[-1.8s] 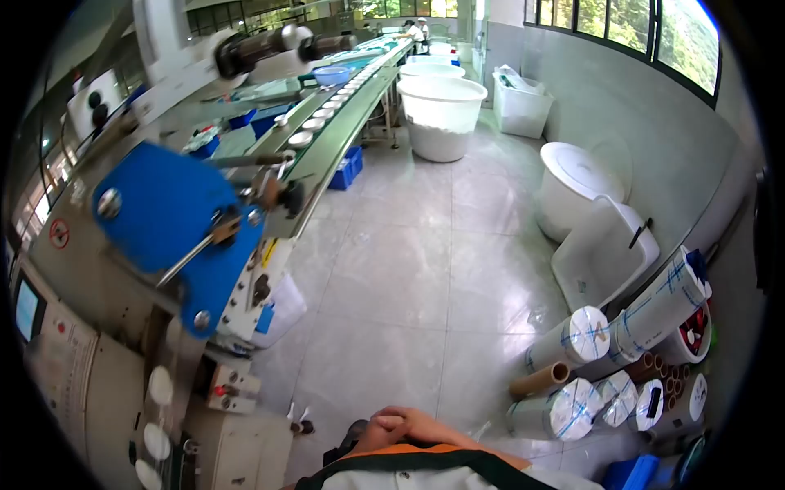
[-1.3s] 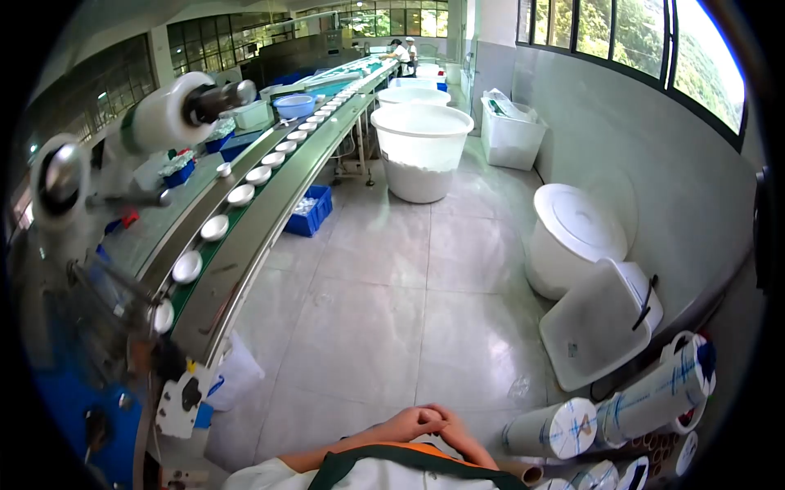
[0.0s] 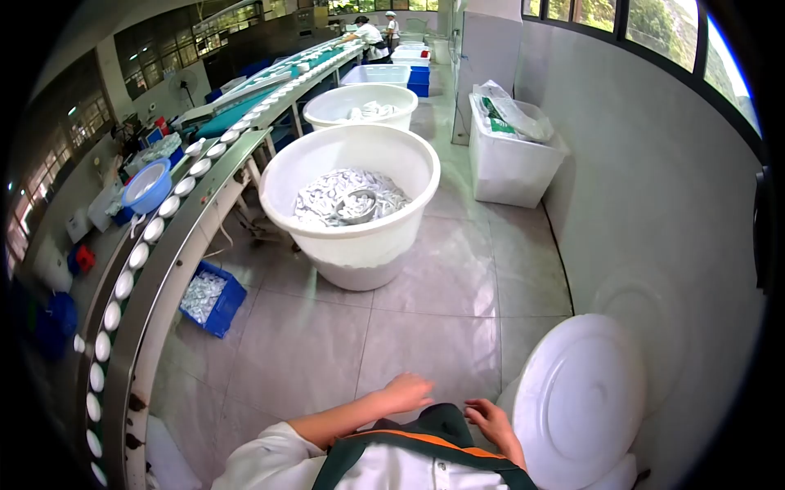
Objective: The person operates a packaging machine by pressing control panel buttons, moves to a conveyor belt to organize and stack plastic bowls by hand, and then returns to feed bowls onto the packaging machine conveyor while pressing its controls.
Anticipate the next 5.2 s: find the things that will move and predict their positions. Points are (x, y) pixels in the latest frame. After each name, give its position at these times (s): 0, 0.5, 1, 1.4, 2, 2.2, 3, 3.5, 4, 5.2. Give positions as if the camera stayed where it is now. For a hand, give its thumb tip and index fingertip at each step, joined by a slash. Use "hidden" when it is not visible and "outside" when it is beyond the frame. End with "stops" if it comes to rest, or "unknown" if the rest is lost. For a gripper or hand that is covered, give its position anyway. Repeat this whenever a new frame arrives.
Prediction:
large white rectangular plastic bin: (375, 77) (375, 77) (375, 77) (375, 77) (375, 77) (375, 77) (375, 77) (375, 77) (376, 72) (394, 73)
left hand: (430, 403)/(426, 389) (470, 249)/(463, 245) (479, 165)/(474, 163) (472, 137)/(469, 138) (435, 104)/(430, 105) (429, 90)/(426, 90) (422, 83)/(419, 84) (401, 74)/(398, 74) (390, 77)/(386, 80) (367, 78)/(363, 83)
right hand: (468, 411)/(469, 404) (500, 221)/(499, 220) (524, 222)/(525, 227) (509, 164)/(510, 167) (436, 95)/(434, 97) (446, 100)/(447, 103) (426, 83)/(425, 84) (409, 81)/(409, 81) (386, 92)/(385, 93) (423, 85)/(430, 87)

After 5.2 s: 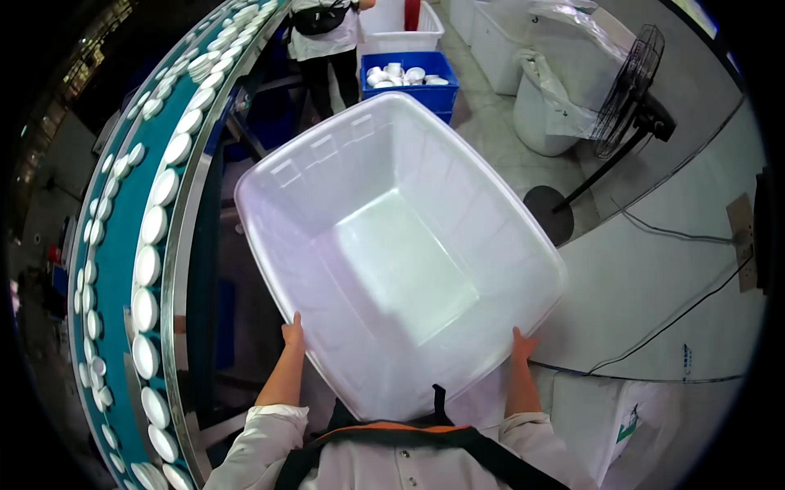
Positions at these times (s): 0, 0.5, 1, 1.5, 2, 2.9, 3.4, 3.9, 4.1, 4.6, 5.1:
large white rectangular plastic bin: (399, 257) (419, 253) (474, 231) (468, 206) (340, 67) stops
white bowl: hidden hidden hidden hidden hidden (222, 89) (222, 89) (222, 89) (222, 89) (224, 96) (233, 58)
left hand: (299, 312)/(293, 323) (313, 299)/(295, 302) (396, 238)/(369, 238) (365, 305)/(363, 310) (256, 214)/(253, 204) (161, 236)/(158, 236) (173, 169)/(160, 172) (185, 150)/(176, 147) (203, 113)/(195, 113) (212, 99)/(204, 103) (189, 90)/(184, 97)
right hand: (516, 327)/(535, 330) (513, 347)/(523, 348) (545, 353)/(544, 361) (513, 310)/(527, 308) (278, 177)/(278, 172) (205, 128)/(201, 131) (209, 118)/(205, 119) (231, 96)/(227, 96) (234, 91)/(229, 91) (221, 91)/(217, 91) (233, 53)/(233, 56)

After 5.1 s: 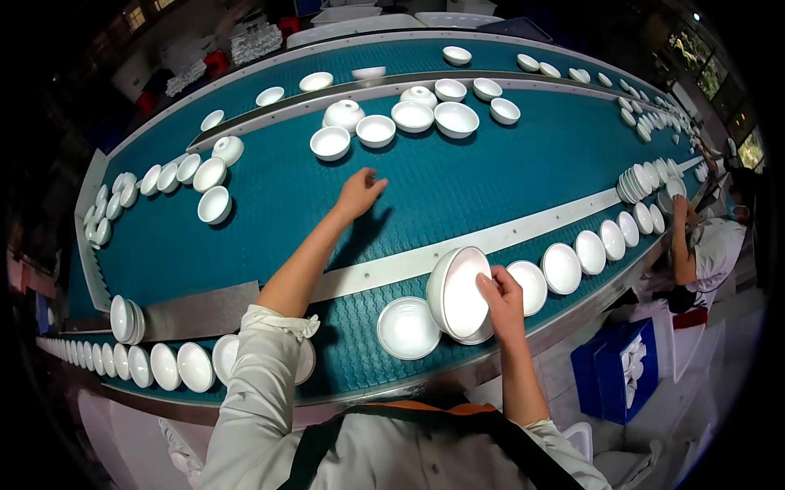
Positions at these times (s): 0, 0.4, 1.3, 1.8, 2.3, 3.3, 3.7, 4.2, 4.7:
white bowl: (461, 293) (543, 330) (556, 310) (585, 305) (597, 302) (623, 279) (631, 272) (635, 268) (658, 263)
white bowl: (412, 116) (411, 117) (336, 346) (368, 351) (368, 351) hidden hidden hidden hidden
left hand: (384, 181)/(374, 174) (409, 125)/(413, 128) (323, 362)/(324, 367) (459, 305)/(448, 295) (593, 301)/(583, 296) (625, 272)/(612, 272) (635, 272)/(623, 266) (637, 268)/(624, 262) (645, 230)/(646, 218)
right hand: (480, 278)/(477, 280) (557, 320)/(554, 321) (562, 282)/(558, 282) (594, 290)/(589, 292) (605, 286)/(600, 287) (624, 269)/(611, 274) (633, 265)/(620, 269) (637, 260)/(626, 263) (661, 254)/(651, 254)

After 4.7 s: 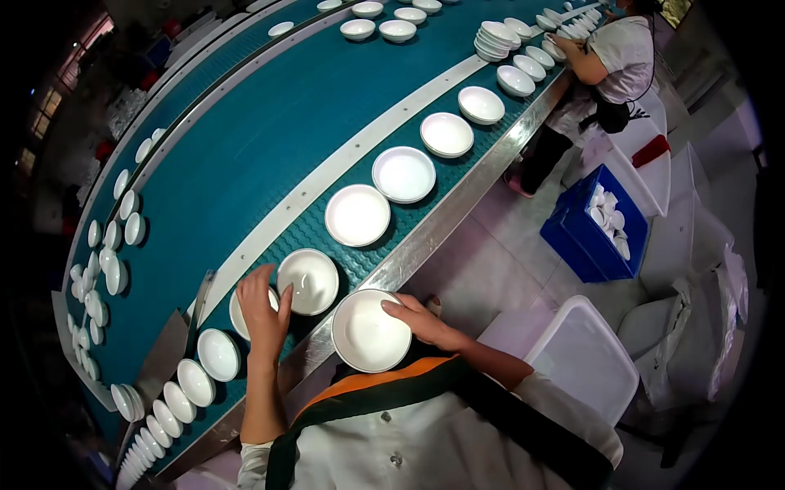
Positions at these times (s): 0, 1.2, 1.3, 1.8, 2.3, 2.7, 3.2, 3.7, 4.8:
white bowl: (370, 330) (586, 188) (588, 197) (603, 199) hidden hidden hidden hidden hidden
white bowl: hidden (477, 105) (477, 105) (477, 105) (477, 105) (468, 124) (420, 162) (386, 193) (382, 201)
white bowl: hidden hidden hidden (372, 31) (372, 31) (372, 31) (372, 31) (344, 107) (416, 146)
white bowl: hidden (496, 93) (496, 93) (496, 93) (496, 93) (496, 93) (496, 93) (496, 93) (447, 130)
left hand: (288, 288)/(273, 267) (387, 169)/(382, 158) (379, 164)/(373, 147) (457, 122)/(447, 109) (397, 164)/(392, 163) (425, 139)/(400, 128) (406, 152)/(383, 143) (393, 151)/(375, 143) (403, 135)/(399, 134)
right hand: (382, 303)/(365, 301) (591, 190)/(586, 193) (591, 197)/(588, 201) (605, 195)/(603, 193) (519, 74)/(513, 69) (455, 105)/(452, 100) (337, 84)/(326, 76) (367, 105)/(364, 101) (451, 104)/(442, 103)

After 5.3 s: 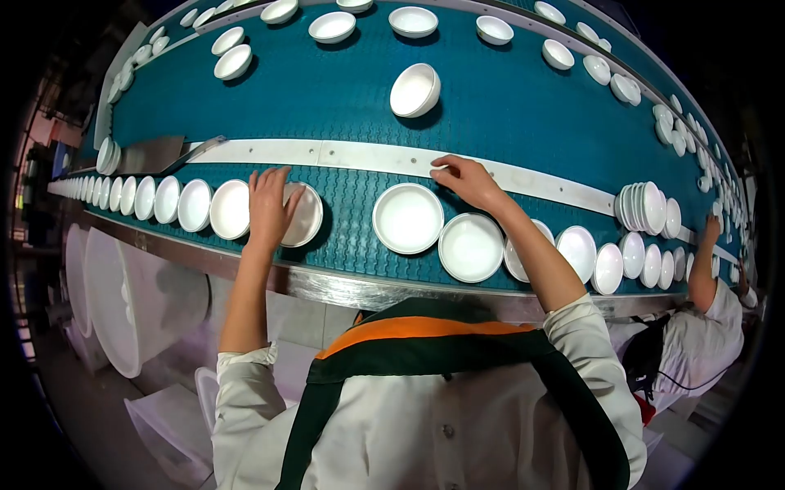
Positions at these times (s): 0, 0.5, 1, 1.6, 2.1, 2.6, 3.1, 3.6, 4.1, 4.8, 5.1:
white bowl: (298, 214) (364, 233) (406, 232) (406, 232) hidden hidden hidden hidden hidden hidden hidden
white bowl: (415, 91) (415, 91) (415, 91) (415, 91) (433, 67) (506, 106) (557, 140) (626, 215) (651, 226) (662, 237) (667, 239)
left hand: (301, 185)/(290, 172) (382, 207)/(377, 180) (480, 238)/(475, 212) (516, 238)/(523, 224) (446, 88)/(434, 65) (516, 107)/(498, 100) (558, 147)/(551, 149) (638, 223)/(630, 222) (665, 234)/(659, 234) (679, 244)/(673, 243) (684, 245)/(679, 244)
right hand: (434, 175)/(437, 164) (466, 219)/(465, 214) (513, 224)/(509, 216) (579, 238)/(571, 223) (596, 243)/(590, 227) (619, 239)/(614, 228) (643, 245)/(638, 234) (654, 257)/(652, 247) (669, 277)/(671, 266) (679, 272)/(684, 263) (690, 269)/(694, 260)

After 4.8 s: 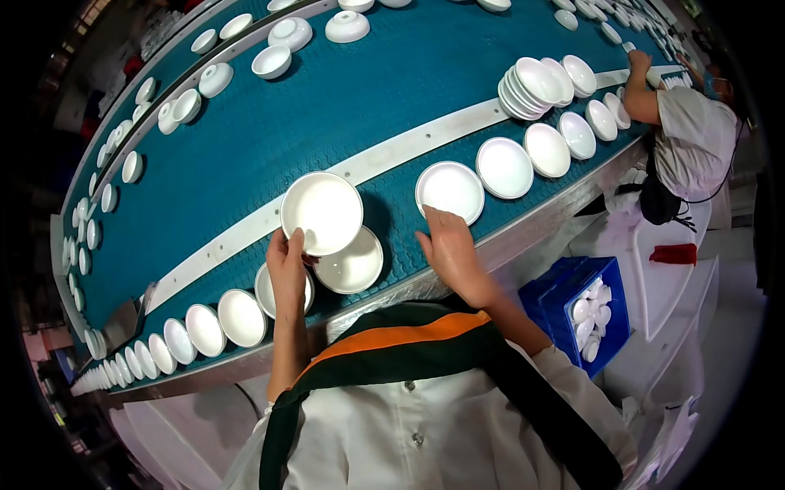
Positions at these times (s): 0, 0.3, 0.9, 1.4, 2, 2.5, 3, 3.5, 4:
white bowl: (321, 213) (347, 201) (394, 180) (441, 162) (524, 126) (560, 135) stops
left hand: (300, 229)/(305, 227) (330, 211)/(335, 210) (398, 180)/(397, 181) (461, 153)/(457, 155) (551, 105)/(541, 111) (553, 122)/(546, 115) (573, 111)/(567, 100) (586, 103)/(579, 91) (601, 99)/(597, 86)
right hand: (421, 233)/(427, 207) (447, 212)/(451, 182) (516, 170)/(525, 147) (550, 148)/(556, 129) (594, 134)/(593, 124) (624, 127)/(622, 120) (638, 129)/(635, 122) (632, 111)/(629, 105) (635, 105)/(632, 99)

